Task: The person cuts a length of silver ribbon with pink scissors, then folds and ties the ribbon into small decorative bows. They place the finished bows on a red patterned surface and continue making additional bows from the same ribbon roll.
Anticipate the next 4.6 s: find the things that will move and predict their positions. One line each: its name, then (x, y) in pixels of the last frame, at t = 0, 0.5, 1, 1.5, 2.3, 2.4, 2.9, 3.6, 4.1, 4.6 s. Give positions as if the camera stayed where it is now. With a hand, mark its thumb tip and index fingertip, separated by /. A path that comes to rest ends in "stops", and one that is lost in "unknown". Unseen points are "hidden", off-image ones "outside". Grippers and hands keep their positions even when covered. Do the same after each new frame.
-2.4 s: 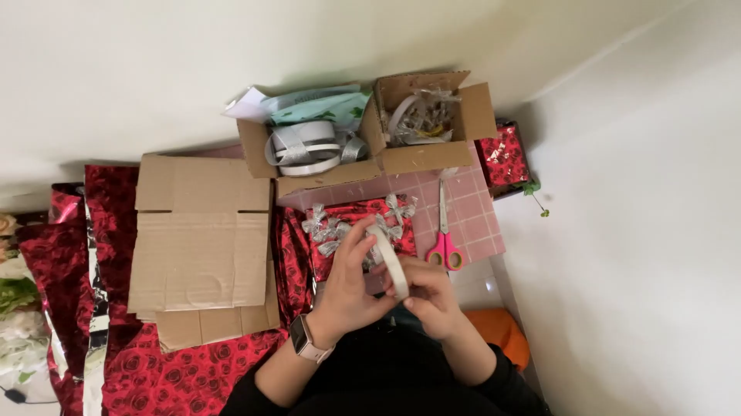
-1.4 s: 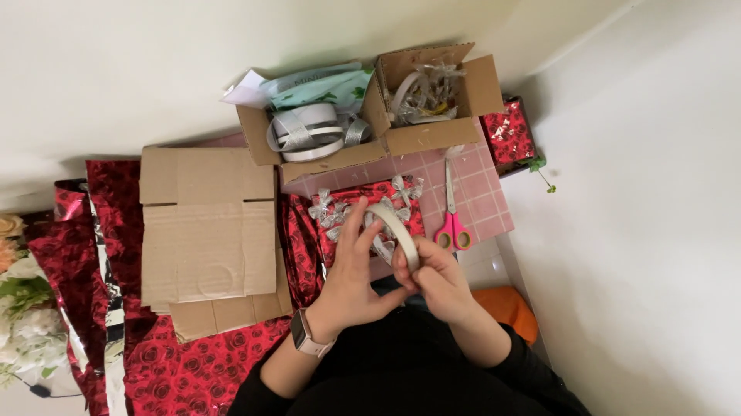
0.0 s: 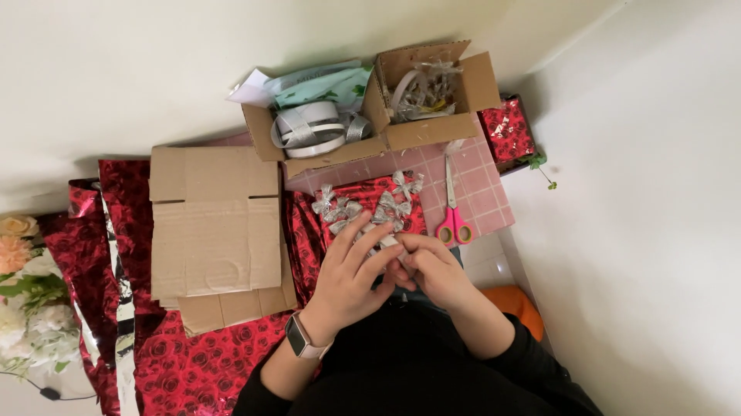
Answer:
roll of clear tape: (387, 247) (395, 250) (396, 253) (393, 250) (390, 267) (393, 272) (415, 293) (431, 293) (463, 285) (462, 269)
left hand: (390, 264)/(403, 242) (400, 269)/(405, 234) (401, 274)/(402, 230) (395, 270)/(401, 227) (394, 295)/(405, 233) (399, 307)/(407, 237) (425, 299)/(419, 263) (446, 274)/(448, 236) (479, 255)/(500, 218) (471, 242)/(484, 197)
right hand: (404, 262)/(391, 266) (408, 268)/(389, 260) (415, 257)/(389, 255) (407, 269)/(386, 254) (417, 259)/(413, 255) (415, 263)/(417, 263) (457, 269)/(457, 267) (482, 216)/(485, 219) (489, 215)/(492, 213) (466, 227)/(466, 213)

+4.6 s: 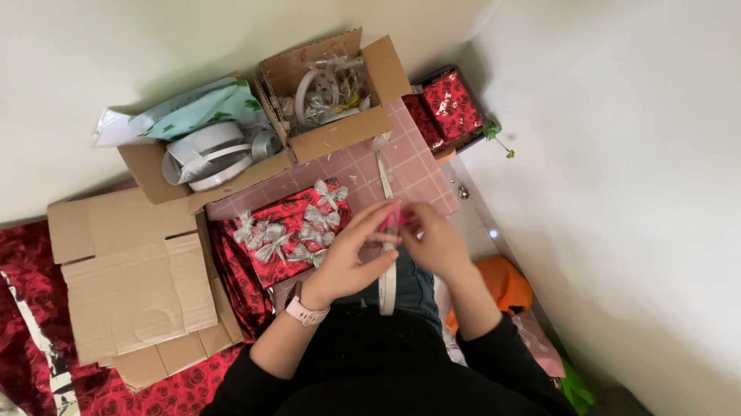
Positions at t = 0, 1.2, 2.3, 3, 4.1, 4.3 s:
roll of clear tape: (387, 285) (351, 301) (362, 293) (388, 222) (383, 201) (383, 201)
pink-handled scissors: (390, 202) (422, 241) (420, 274) (444, 225) (409, 213) (409, 213)
short strip of clear tape: hidden hidden (367, 248) hidden (352, 263) (312, 264)
left hand: (394, 253)/(399, 204) (376, 279)/(388, 230) (388, 292)/(384, 213) (423, 213)/(378, 151) (358, 282)/(352, 261) (317, 285)/(307, 265)
right hand: (403, 229)/(402, 212) (443, 297)/(412, 238) (443, 317)/(410, 271) (442, 264)/(438, 221) (359, 266)/(351, 247) (319, 265)/(318, 261)

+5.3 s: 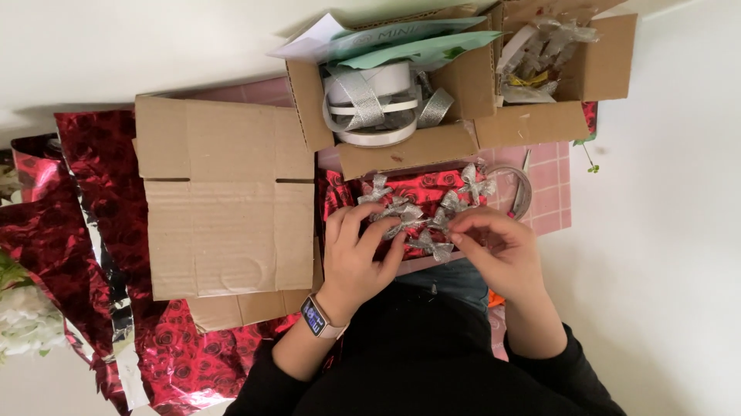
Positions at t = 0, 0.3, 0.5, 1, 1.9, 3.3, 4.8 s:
short strip of clear tape: (446, 235) (436, 252) (411, 244) (407, 233) (399, 227) hidden hidden
left hand: (401, 231)/(397, 221) (401, 231)/(397, 221) (400, 231)/(394, 224) (398, 232)/(393, 225) (397, 231)/(392, 227) (407, 232)/(396, 218) (409, 244)/(396, 223)
right hand: (449, 238)/(454, 229) (435, 249)/(438, 243) (416, 246)/(420, 238) (415, 235)/(414, 229) (411, 227)/(414, 226) (419, 229)/(421, 222) (431, 249)/(416, 234)

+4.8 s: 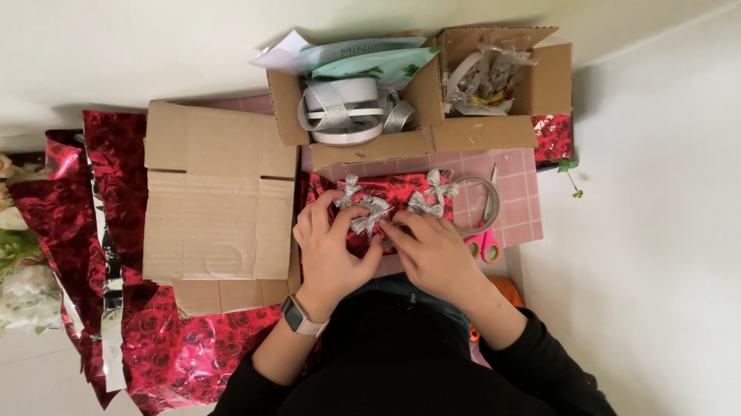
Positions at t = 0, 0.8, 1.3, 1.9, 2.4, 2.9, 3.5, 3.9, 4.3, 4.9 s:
left hand: (377, 238)/(364, 216) (376, 239)/(368, 211) (374, 238)/(361, 198) (373, 229)/(357, 197) (371, 237)/(358, 200) (384, 251)/(379, 216) (398, 255)/(402, 222) (404, 250)/(402, 235) (404, 247)/(397, 243) (397, 246)/(394, 236)
right hand: (397, 242)/(383, 229) (382, 269)/(380, 226) (372, 258)/(374, 217) (361, 270)/(369, 214) (351, 271)/(363, 214) (426, 239)/(432, 207) (430, 238)/(451, 198) (415, 266)/(416, 238) (408, 267)/(407, 236) (407, 271)/(415, 229)

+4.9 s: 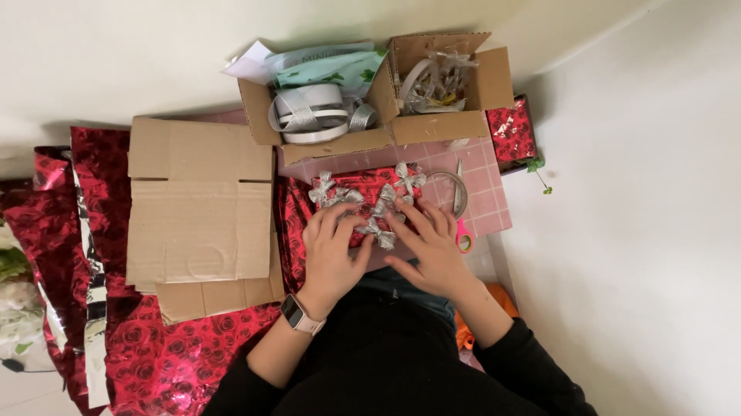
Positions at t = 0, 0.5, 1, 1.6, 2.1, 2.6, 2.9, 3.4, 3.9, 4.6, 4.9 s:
left hand: (370, 236)/(366, 225) (372, 240)/(378, 226) (372, 238)/(380, 226) (370, 239)/(375, 234) (390, 229)/(367, 231) (417, 133)/(414, 94) (407, 141)/(400, 106) (407, 140)/(390, 120) (404, 142)/(390, 118) stops
right hand: (381, 258)/(384, 217) (381, 249)/(389, 199) (385, 256)/(383, 211) (383, 257)/(381, 213) (393, 239)/(389, 217) (421, 78)/(402, 64) (432, 87)/(439, 87) (396, 112)/(399, 112) (401, 102)/(400, 99) (442, 75)/(451, 74) (439, 73)/(442, 72)

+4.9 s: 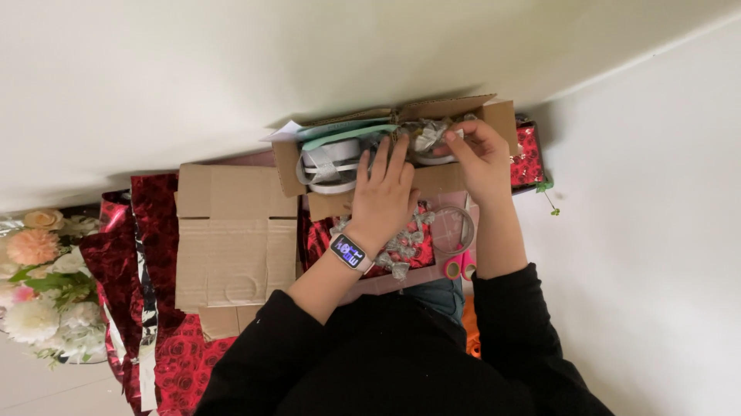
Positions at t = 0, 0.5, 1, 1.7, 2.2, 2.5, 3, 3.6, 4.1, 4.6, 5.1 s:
crinkled length of silver ribbon: (452, 136) (432, 154) hidden hidden hidden (424, 252) (417, 297) (411, 317) (421, 296) (417, 293) (420, 280)
left hand: (417, 191)/(404, 171) (430, 160)/(432, 139) (429, 157)/(433, 149) (440, 178)/(439, 179) (428, 217)/(424, 220) (411, 247)/(410, 249) (415, 301)/(412, 294) (398, 322)/(398, 320) (373, 313)/(363, 324) (354, 315)/(344, 324) (382, 320)/(377, 282)
right hand: (447, 134)/(449, 133) (447, 150)/(442, 149) (455, 145)/(460, 127) (463, 166)/(465, 154) (429, 232)/(432, 213) (423, 253)/(423, 244) (419, 298)/(420, 293) (430, 309)/(427, 309) (491, 277)/(489, 277) (493, 268)/(492, 266) (457, 275)/(459, 273)

